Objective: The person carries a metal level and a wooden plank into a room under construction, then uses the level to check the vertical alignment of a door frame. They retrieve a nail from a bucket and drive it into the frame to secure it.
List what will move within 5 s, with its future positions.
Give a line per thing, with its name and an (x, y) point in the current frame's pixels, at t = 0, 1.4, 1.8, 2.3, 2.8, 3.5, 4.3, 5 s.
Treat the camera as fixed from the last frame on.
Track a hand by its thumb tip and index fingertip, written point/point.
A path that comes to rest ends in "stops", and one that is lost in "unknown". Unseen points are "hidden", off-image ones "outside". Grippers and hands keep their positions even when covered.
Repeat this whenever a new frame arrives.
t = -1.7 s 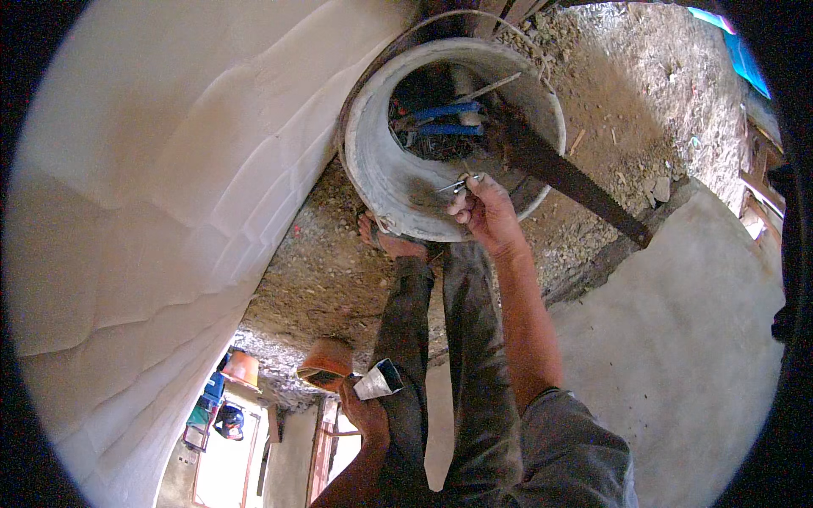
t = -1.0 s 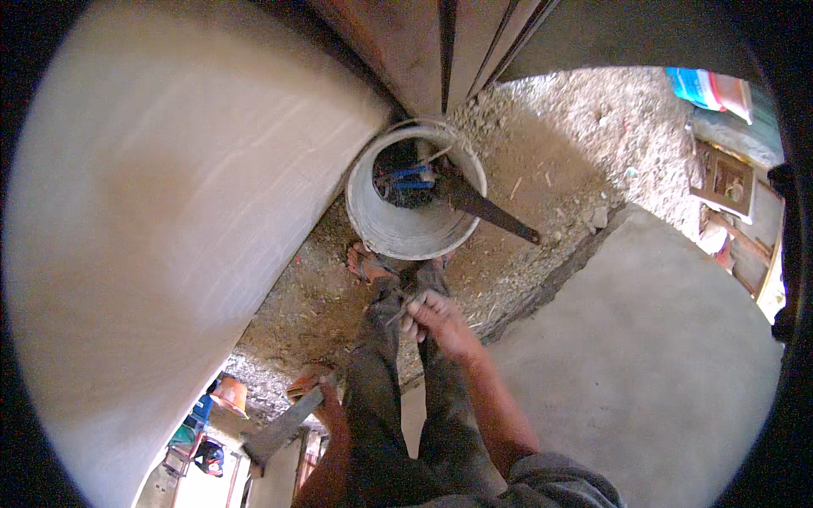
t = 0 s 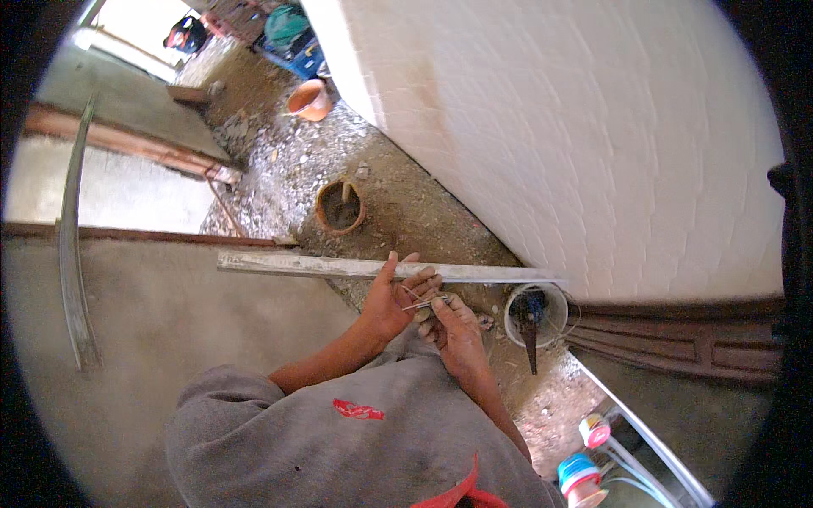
long aluminium level bar: (396, 271) (337, 245) (342, 259) (384, 283) (380, 277) (505, 285) (517, 301) (327, 178)
bunch of nails: (420, 302) (361, 267) (366, 291) (414, 315) hidden hidden hidden hidden
left hand: (393, 254)/(418, 257) (329, 231)/(363, 214) (340, 245)/(381, 234) (381, 272)/(418, 259) (358, 269)/(388, 256) (409, 256)/(427, 252) (485, 284)/(488, 253) (386, 219)/(396, 210)
right hand: (440, 299)/(426, 299) (366, 292)/(370, 282) (366, 318)/(352, 298) (426, 337)/(427, 323) (572, 327)/(581, 325) (487, 302)/(509, 280) (491, 284)/(518, 265) (399, 247)/(404, 222)

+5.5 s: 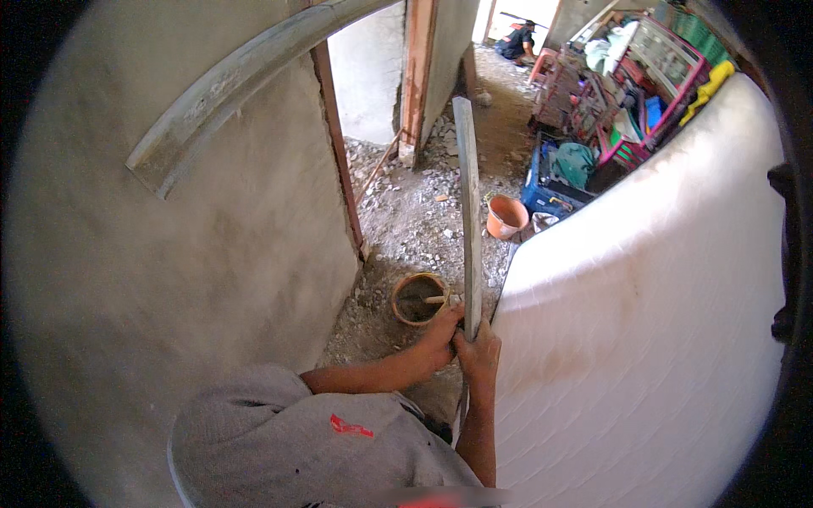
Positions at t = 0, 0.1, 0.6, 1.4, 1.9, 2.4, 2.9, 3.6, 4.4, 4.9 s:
long aluminium level bar: (473, 273) (477, 258) (506, 214) (526, 146) (495, 122) (481, 110) (470, 146) (361, 358) (307, 366) (289, 368)
left hand: (467, 304)/(479, 305) (473, 288)/(485, 288) (506, 244)/(515, 243) (516, 170)/(529, 168) (485, 153)/(496, 149) (464, 200)/(472, 197) (471, 282)/(471, 271) (367, 359)/(357, 364) (290, 371)/(289, 377) (275, 376)/(268, 380)
right hand: (458, 332)/(471, 319) (471, 314)/(479, 298) (511, 262)/(517, 248) (529, 183)/(531, 175) (513, 155)/(512, 146) (502, 138)/(496, 133) (468, 189)/(457, 185) (426, 303)/(410, 293) (525, 254)/(528, 254) (526, 251)/(530, 253)

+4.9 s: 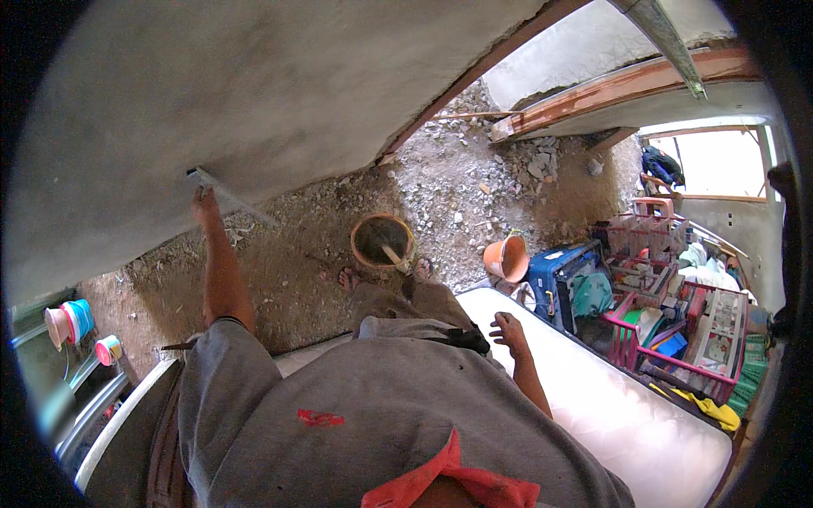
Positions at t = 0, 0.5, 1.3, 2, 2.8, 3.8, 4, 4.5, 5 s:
long aluminium level bar: (226, 194) (230, 196) (230, 196) (230, 196) (231, 198) (393, 167) (452, 132) (442, 123) (431, 121)
left hand: (211, 187)/(203, 184) (213, 212)/(217, 215) (438, 252)/(434, 237) (277, 230)/(288, 232) (218, 173)/(197, 188) (408, 164)/(379, 147) (480, 116)/(447, 101) (466, 110)/(448, 95) (449, 111)/(435, 99)
right hand: (497, 314)/(495, 316) (485, 293)/(485, 297) (471, 279)/(464, 265) (557, 277)/(553, 284) (507, 307)/(501, 312) (439, 198)/(440, 173) (428, 142)/(422, 118) (424, 126)/(425, 119) (422, 121)/(422, 120)

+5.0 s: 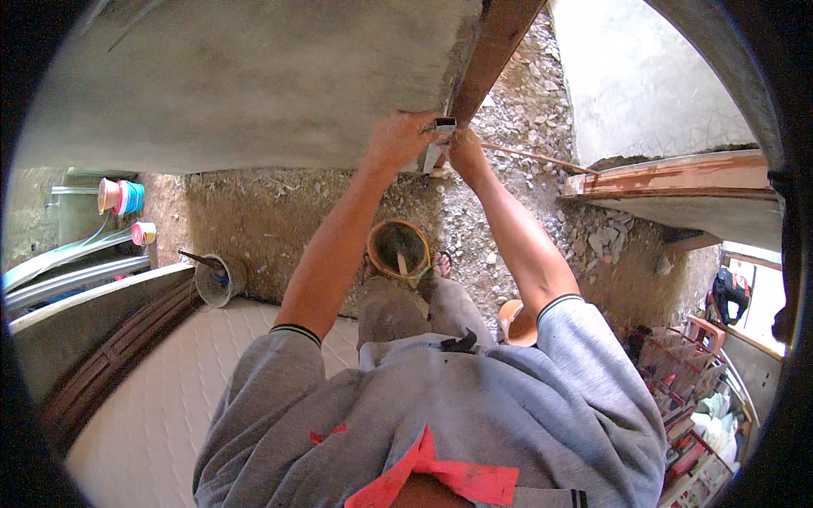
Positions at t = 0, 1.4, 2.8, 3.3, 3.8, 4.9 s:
long aluminium level bar: (437, 142) (438, 132) (401, 105) (398, 114) (432, 139) (443, 108)
left hand: (444, 135)/(437, 119) (444, 94)/(439, 65) unknown
right hand: (443, 141)/(446, 140) (423, 160)/(436, 160) (428, 164)/(419, 161) (427, 162)/(419, 161) (431, 164)/(423, 161) (435, 162)/(428, 163)

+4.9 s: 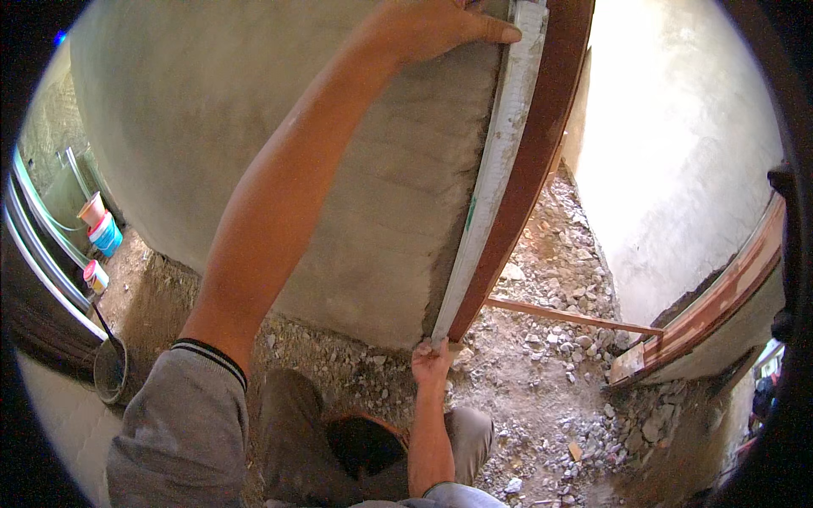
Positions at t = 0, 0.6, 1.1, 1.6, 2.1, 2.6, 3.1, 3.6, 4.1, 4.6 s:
long aluminium level bar: (498, 159) (490, 156) (443, 185) (446, 206) (483, 207) (425, 222) (443, 249) (456, 292) (461, 260) (454, 207)
bunch of nails: hidden hidden (443, 184) (431, 264) (446, 274) (415, 263) (422, 268) (429, 272) (435, 276) (434, 281)
orange mortar bucket with trowel: (365, 444) (365, 444) (365, 444) (365, 444) (365, 444) (365, 444) (365, 444) (401, 446) (540, 419) (559, 409)
left hand: (519, 42)/outside (503, 40)/(492, 8) (467, 189)/(446, 175) (449, 264)/(439, 253) (459, 274)/(446, 267) (436, 266)/(432, 257) (434, 261)/(426, 250) (452, 270)/(440, 259) (450, 276)/(442, 269) (444, 278)/(435, 274)
right hand: (448, 338)/(437, 337) (446, 338)/(437, 336) (441, 338)/(430, 333) (442, 338)/(432, 335) (448, 339)/(436, 337) (436, 335)/(420, 328) (350, 416)/(348, 407) (429, 427)/(413, 410) (566, 425)/(570, 418) (461, 357)/(453, 352)

